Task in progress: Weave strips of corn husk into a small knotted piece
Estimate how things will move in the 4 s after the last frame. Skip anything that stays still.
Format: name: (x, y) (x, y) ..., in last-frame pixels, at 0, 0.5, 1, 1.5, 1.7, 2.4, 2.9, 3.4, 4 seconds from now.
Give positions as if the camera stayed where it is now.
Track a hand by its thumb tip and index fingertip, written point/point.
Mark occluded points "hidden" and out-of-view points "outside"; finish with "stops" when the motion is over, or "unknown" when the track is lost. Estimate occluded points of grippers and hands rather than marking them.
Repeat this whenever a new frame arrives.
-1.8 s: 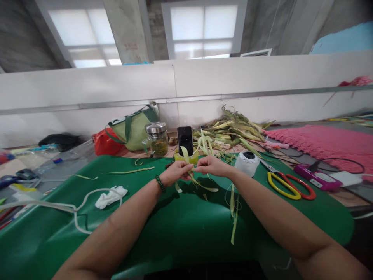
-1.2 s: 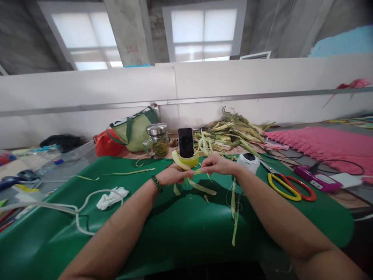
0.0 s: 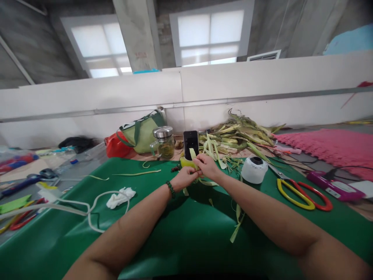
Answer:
left hand: (206, 172)/(196, 180) (201, 168)/(197, 174) (201, 169)/(199, 175) (204, 173)/(202, 180) (198, 163)/(194, 173) (199, 171)/(191, 179) (201, 170)/(191, 179) (204, 175)/(197, 181) (196, 160)/(193, 170)
right hand: (193, 159)/(198, 164) (191, 161)/(195, 167) (189, 163)/(196, 169) (193, 157)/(196, 165) (192, 158)/(196, 164) (199, 171)/(206, 172) (191, 168)/(197, 172) (189, 168)/(197, 170) (196, 168)/(203, 167)

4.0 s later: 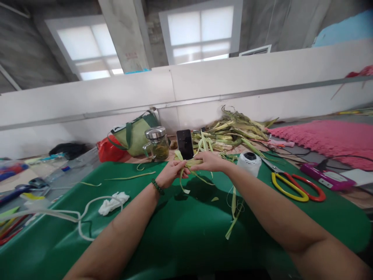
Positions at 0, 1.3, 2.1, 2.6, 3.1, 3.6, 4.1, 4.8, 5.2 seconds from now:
left hand: (189, 159)/(187, 170) (190, 164)/(187, 171) (192, 165)/(188, 167) (190, 163)/(189, 161) (189, 163)/(187, 174) (197, 170)/(190, 175) (191, 161)/(192, 170) (192, 164)/(192, 176) (195, 166)/(194, 175)
right hand: (190, 167)/(197, 166) (193, 167)/(201, 171) (187, 168)/(191, 167) (194, 162)/(198, 168) (192, 164)/(195, 170) (187, 167)/(188, 168) (187, 156)/(194, 166) (190, 149)/(200, 161) (185, 154)/(192, 172)

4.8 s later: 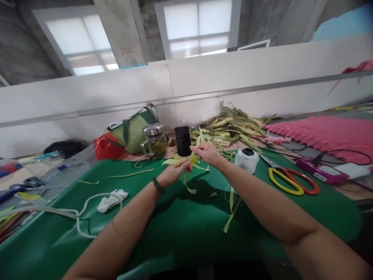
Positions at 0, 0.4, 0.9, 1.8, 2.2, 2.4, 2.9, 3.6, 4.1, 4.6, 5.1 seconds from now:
knotted corn husk strips: (189, 161) (188, 163) (191, 166) (178, 158) (177, 158) (177, 158) (183, 162) (182, 160) (188, 162) (191, 164) (192, 165)
left hand: (191, 161)/(191, 172) (194, 162)/(193, 172) (195, 164)/(196, 174) (181, 155)/(180, 160) (180, 154)/(179, 161) (179, 154)/(178, 161) (190, 162)/(187, 170) (185, 157)/(184, 163) (191, 163)/(194, 169) (196, 164)/(199, 169) (195, 165)/(199, 174)
right hand: (188, 146)/(198, 158) (183, 151)/(190, 169) (189, 148)/(195, 159) (190, 161)/(197, 164) (192, 162)/(198, 167) (189, 164)/(197, 169) (183, 156)/(187, 157) (188, 165)/(192, 170) (184, 153)/(189, 158) (187, 147)/(192, 153) (187, 147)/(193, 153)

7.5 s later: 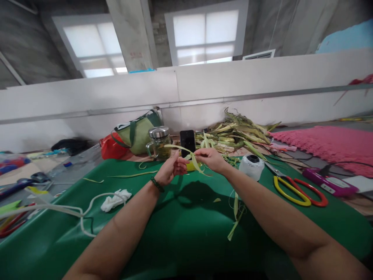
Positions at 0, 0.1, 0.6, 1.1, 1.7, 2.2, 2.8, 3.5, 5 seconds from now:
knotted corn husk strips: (192, 157) (190, 160) (188, 160) (189, 159) (183, 160) (188, 163) (191, 161) stops
left hand: (182, 153)/(187, 163) (187, 157)/(190, 161) (190, 158)/(191, 158) (190, 158)/(191, 157) (186, 156)/(184, 156) (192, 162)/(189, 161) (193, 160)/(193, 160) (194, 164)/(194, 164) (192, 159)/(188, 159)
right hand: (193, 157)/(191, 158) (193, 158)/(191, 159) (192, 159)/(191, 163) (193, 161)/(191, 159) (199, 151)/(199, 151) (193, 161)/(199, 170) (193, 163)/(197, 164) (189, 161)/(193, 160) (188, 168)/(195, 174)

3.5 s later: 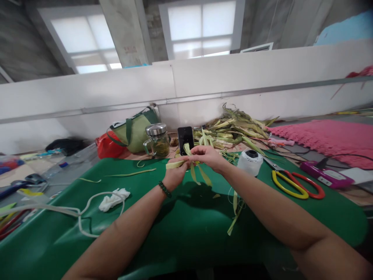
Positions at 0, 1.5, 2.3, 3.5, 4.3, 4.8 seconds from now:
left hand: (193, 161)/(193, 161) (190, 157)/(186, 156) (188, 156)/(185, 157) (198, 167)/(197, 164) (195, 160)/(193, 161) (197, 164)/(195, 163)
right hand: (187, 158)/(191, 157) (186, 165)/(194, 171) (185, 170)/(189, 172) (186, 162)/(187, 162) (187, 161)/(189, 155) (196, 152)/(193, 150)

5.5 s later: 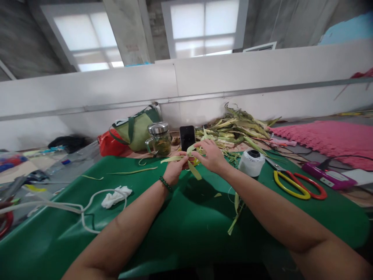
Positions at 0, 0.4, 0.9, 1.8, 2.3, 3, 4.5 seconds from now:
knotted corn husk strips: (189, 156) (189, 156) (196, 154) (192, 158) (195, 160) (191, 165) (185, 160)
left hand: (193, 154)/(188, 155) (192, 154)/(185, 155) (190, 164)/(196, 154) (201, 166)/(197, 162) (203, 167)/(201, 170) (200, 165)/(196, 169) (189, 153)/(186, 156)
right hand: (192, 152)/(194, 150) (194, 150)/(195, 150) (194, 151)/(198, 153) (192, 158)/(194, 159) (193, 159)/(193, 158) (196, 162)/(203, 165) (187, 165)/(193, 173)

